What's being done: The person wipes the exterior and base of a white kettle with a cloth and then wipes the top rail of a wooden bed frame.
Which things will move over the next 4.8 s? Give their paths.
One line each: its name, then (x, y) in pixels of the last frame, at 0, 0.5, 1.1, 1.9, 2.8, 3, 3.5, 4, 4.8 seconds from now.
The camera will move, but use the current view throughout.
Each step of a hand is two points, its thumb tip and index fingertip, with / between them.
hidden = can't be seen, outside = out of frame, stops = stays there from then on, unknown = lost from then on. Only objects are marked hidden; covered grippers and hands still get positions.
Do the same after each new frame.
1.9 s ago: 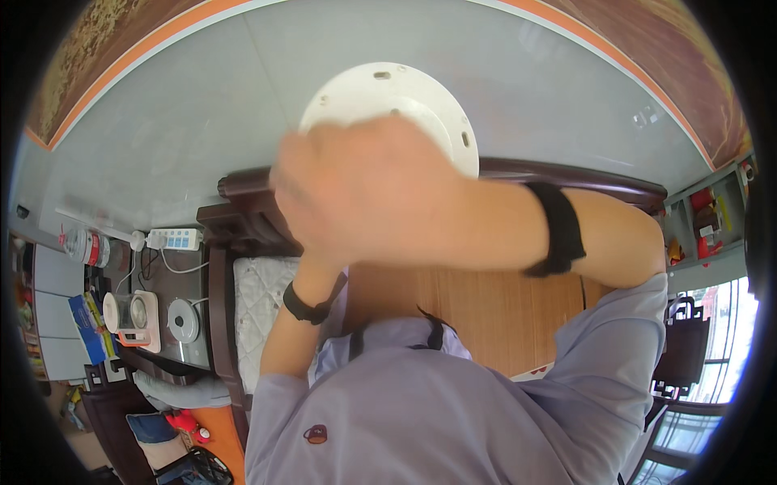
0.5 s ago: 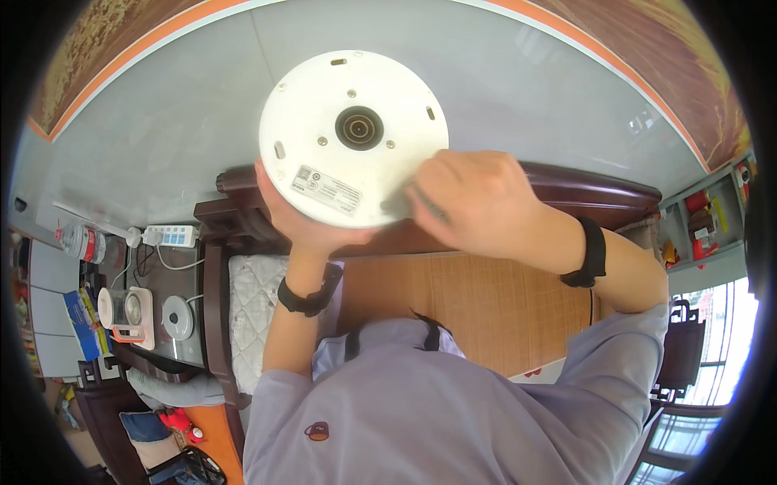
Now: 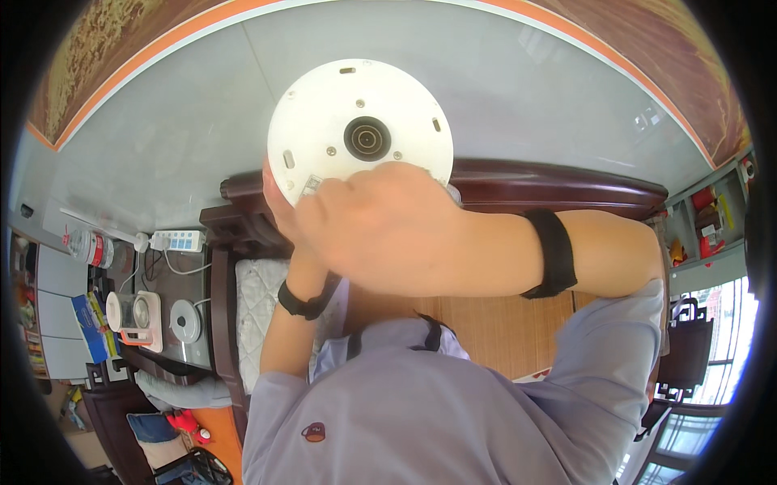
white electric kettle: (361, 141) (342, 150) (362, 160) (369, 151) (364, 170) (365, 169) (370, 165) (364, 173) (364, 181)
grey-green cloth: (415, 181) (422, 156) (436, 121) (433, 197) (443, 170) (439, 173) (424, 134) (427, 164) (415, 139)
left hand: (327, 214)/(265, 145) (369, 234)/(275, 155) (370, 247)/(277, 154) (393, 226)/(289, 155) (365, 210)/(278, 164) (360, 200)/(279, 162) (356, 200)/(275, 160) (339, 202)/(275, 164) (321, 198)/(282, 163)
right hand: (334, 234)/(339, 220) (409, 158)/(429, 147) (425, 126)/(443, 125) (425, 191)/(445, 188) (437, 161)/(455, 160) (427, 163)/(445, 159) (416, 130)/(427, 123) (418, 159)/(427, 147) (408, 135)/(417, 125)

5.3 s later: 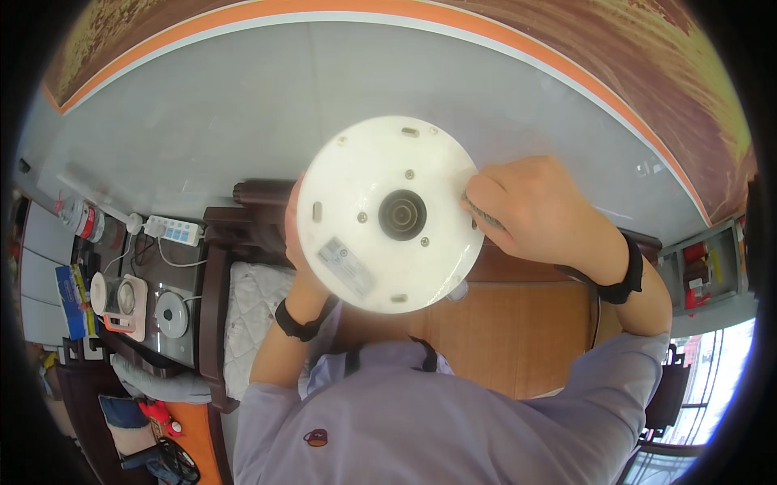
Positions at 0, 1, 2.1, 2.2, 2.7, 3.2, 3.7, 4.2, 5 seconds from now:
white electric kettle: (390, 215) (404, 197) (413, 201) (414, 203) (420, 195) (416, 195) (421, 183) (427, 193) (434, 171)
grey-green cloth: (484, 215) (475, 172) (433, 134) (416, 138) (416, 141) (415, 147) (478, 185) (484, 162) (439, 239)
left hand: (308, 208)/(323, 180) (396, 297)/(341, 164) (414, 274)/(348, 226) (415, 274)/(349, 228) (422, 266)/(359, 218) (414, 274)/(338, 228) (424, 259)/(354, 204) (421, 273)/(353, 229) unknown
right hand: (472, 203)/(486, 196) (464, 170)/(477, 167) (415, 133)/(428, 125) (411, 143)/(424, 135) (418, 138)/(427, 126) (417, 154)/(425, 146) (427, 142)/(442, 132) (432, 117)/(441, 109) (461, 266)/(476, 259)

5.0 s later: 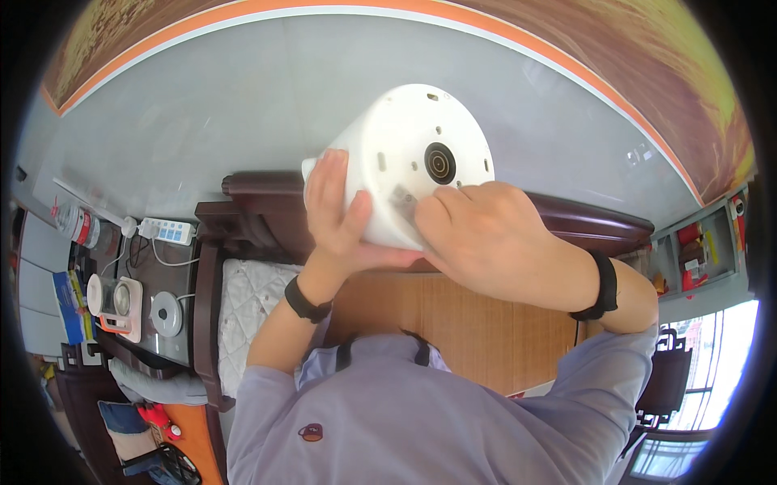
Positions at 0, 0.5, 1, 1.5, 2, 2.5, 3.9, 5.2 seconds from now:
white electric kettle: (404, 148) (408, 137) (384, 159) (367, 170) (356, 153) (366, 163) (361, 166) (374, 175)
grey-green cloth: (410, 212) (378, 215) (442, 256) (403, 210) (477, 169) (421, 225) (417, 253) (443, 269)
right hand: (435, 239)/(449, 229) (399, 210)/(414, 199) (447, 254)/(457, 250) (413, 219)/(424, 204) (474, 122)/(464, 105) (440, 240)/(412, 192) (435, 245)/(412, 214) (456, 255)/(443, 238)

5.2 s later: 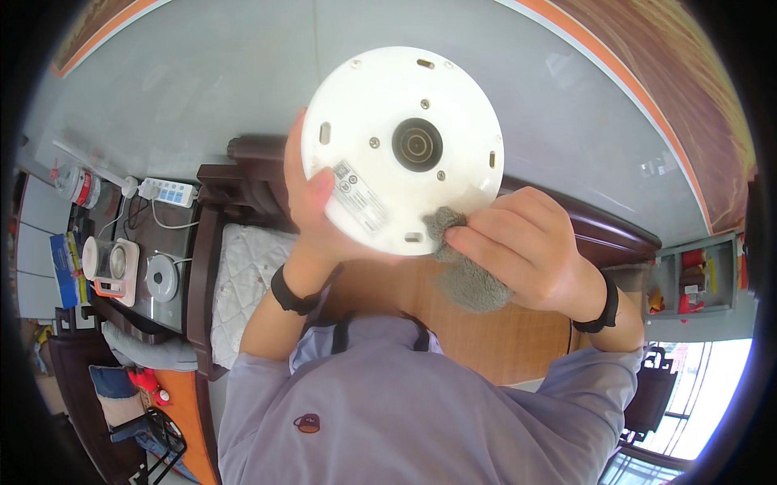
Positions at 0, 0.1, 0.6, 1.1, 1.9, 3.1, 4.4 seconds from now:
white electric kettle: (401, 152) (399, 152) (379, 147) (379, 142) (399, 164) (391, 181) (373, 157)
grey-green cloth: (464, 264) (457, 263) (428, 258) (379, 247) (436, 258) (449, 278) (405, 280)
left hand: (420, 250)/(326, 161) (415, 249)/(317, 162) (376, 235)/(311, 141) (286, 181)/(329, 119) (311, 196)/(321, 125) (286, 222)/(313, 147) (258, 194)/(322, 132)
right hand: (478, 250)/(469, 231) (471, 250)/(461, 226) (448, 245)/(442, 229) (412, 242)/(381, 207) (451, 245)/(427, 216) (472, 266)/(452, 234) (430, 277)/(409, 252)

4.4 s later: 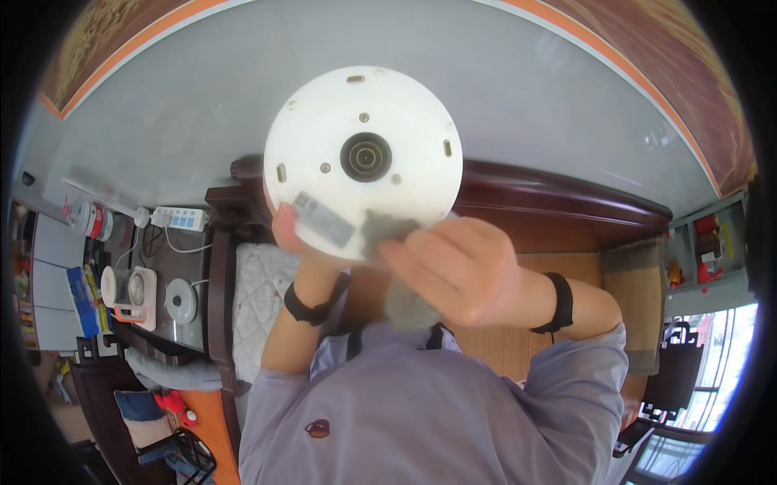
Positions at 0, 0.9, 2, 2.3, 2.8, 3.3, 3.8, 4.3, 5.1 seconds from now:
white electric kettle: (363, 162) (259, 205) (342, 218) (337, 225) (329, 233) (320, 236) (321, 243) (314, 231) (311, 226)
grey-green cloth: (402, 273) (422, 250) (438, 208) (443, 196) (386, 254) (406, 279) (403, 302) (370, 293) (386, 288)
left hand: (260, 209)/(313, 145) (190, 258)/(198, 209) (275, 224)/(250, 208) (264, 224)/(254, 234) (325, 247)/(292, 259) (328, 251)/(294, 266) (314, 270)/(270, 243) (298, 254)/(262, 229) (343, 272)/(286, 253)
right hand: (428, 269)/(401, 245) (420, 228)/(418, 217) (389, 235)/(369, 220) (417, 188)/(401, 177) (395, 255)/(373, 227) (408, 277)/(394, 268) (406, 308)/(395, 302) (371, 299)/(356, 289) (387, 282)/(376, 279)

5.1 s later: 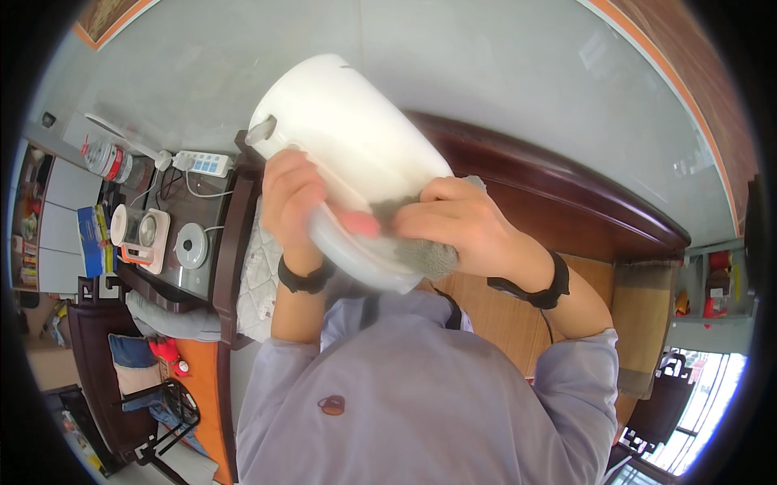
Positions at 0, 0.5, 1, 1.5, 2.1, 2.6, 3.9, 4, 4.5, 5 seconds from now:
white electric kettle: (352, 164) (375, 171) (371, 169) (346, 152) (338, 173) (344, 167) (319, 172) (313, 171) (205, 220) (167, 236)
grey-green cloth: (419, 242) (363, 162) (367, 176) (437, 235) (398, 229) (417, 218) (424, 176) (414, 181) (326, 188) (265, 192)
left hand: (379, 217)/(321, 189) (376, 198)/(337, 190) (368, 187)/(334, 177) (339, 178)/(296, 169) (312, 177)/(283, 180) (328, 169)/(297, 178) (232, 187)/(229, 182) (229, 192)/(226, 187) (177, 251)/(176, 248) (143, 270)/(152, 270)
right hand: (421, 237)/(411, 231) (372, 153)/(346, 151) (388, 175)/(353, 164) (445, 234)/(441, 225) (407, 231)/(389, 208) (416, 228)/(401, 209) (426, 164)/(408, 139) (416, 169)/(397, 144) (325, 173)/(311, 157) (262, 171)/(258, 164)

